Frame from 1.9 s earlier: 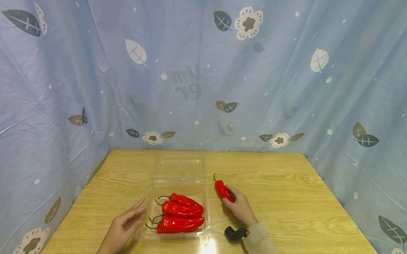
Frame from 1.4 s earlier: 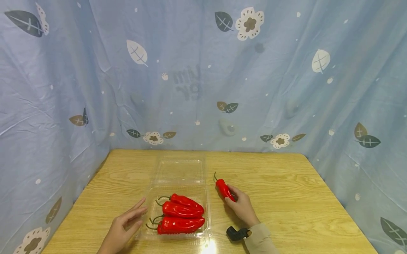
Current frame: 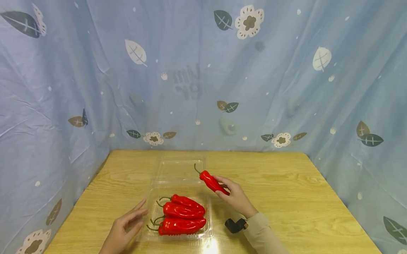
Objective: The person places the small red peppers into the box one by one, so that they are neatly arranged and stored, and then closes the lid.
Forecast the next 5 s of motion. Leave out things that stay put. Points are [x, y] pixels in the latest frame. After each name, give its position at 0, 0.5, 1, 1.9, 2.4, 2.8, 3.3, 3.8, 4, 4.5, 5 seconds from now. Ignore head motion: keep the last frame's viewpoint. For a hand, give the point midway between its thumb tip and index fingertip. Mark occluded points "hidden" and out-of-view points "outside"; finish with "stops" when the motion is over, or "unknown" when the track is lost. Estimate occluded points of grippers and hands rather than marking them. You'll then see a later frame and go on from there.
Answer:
small red pepper: [212, 183] [200, 185] [192, 189] [184, 196] [183, 197] stops
right hand: [214, 185] [202, 187] [194, 191] [186, 197] [184, 198] [183, 199] [185, 199] [197, 187] [202, 182] [209, 172] [209, 168]

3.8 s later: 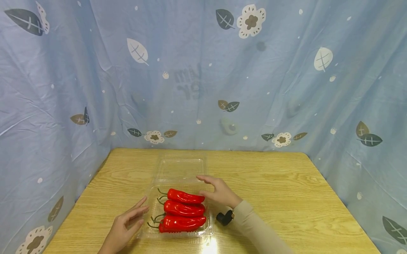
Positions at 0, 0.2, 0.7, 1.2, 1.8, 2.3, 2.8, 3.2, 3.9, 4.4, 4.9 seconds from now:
right hand: [198, 186] [202, 180] [209, 171] [209, 167] [208, 167] [207, 167] [208, 165] [208, 163] [209, 164] [209, 169] [212, 178]

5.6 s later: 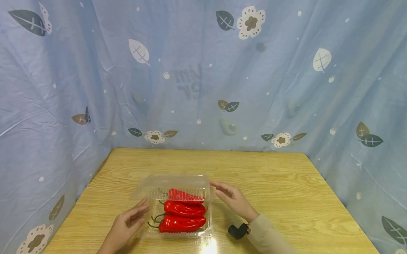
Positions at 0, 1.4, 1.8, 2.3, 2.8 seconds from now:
left hand: [147, 214] [152, 214] [154, 216] [147, 219] [142, 237]
right hand: [214, 189] [207, 211] [205, 213] [209, 211] [210, 233]

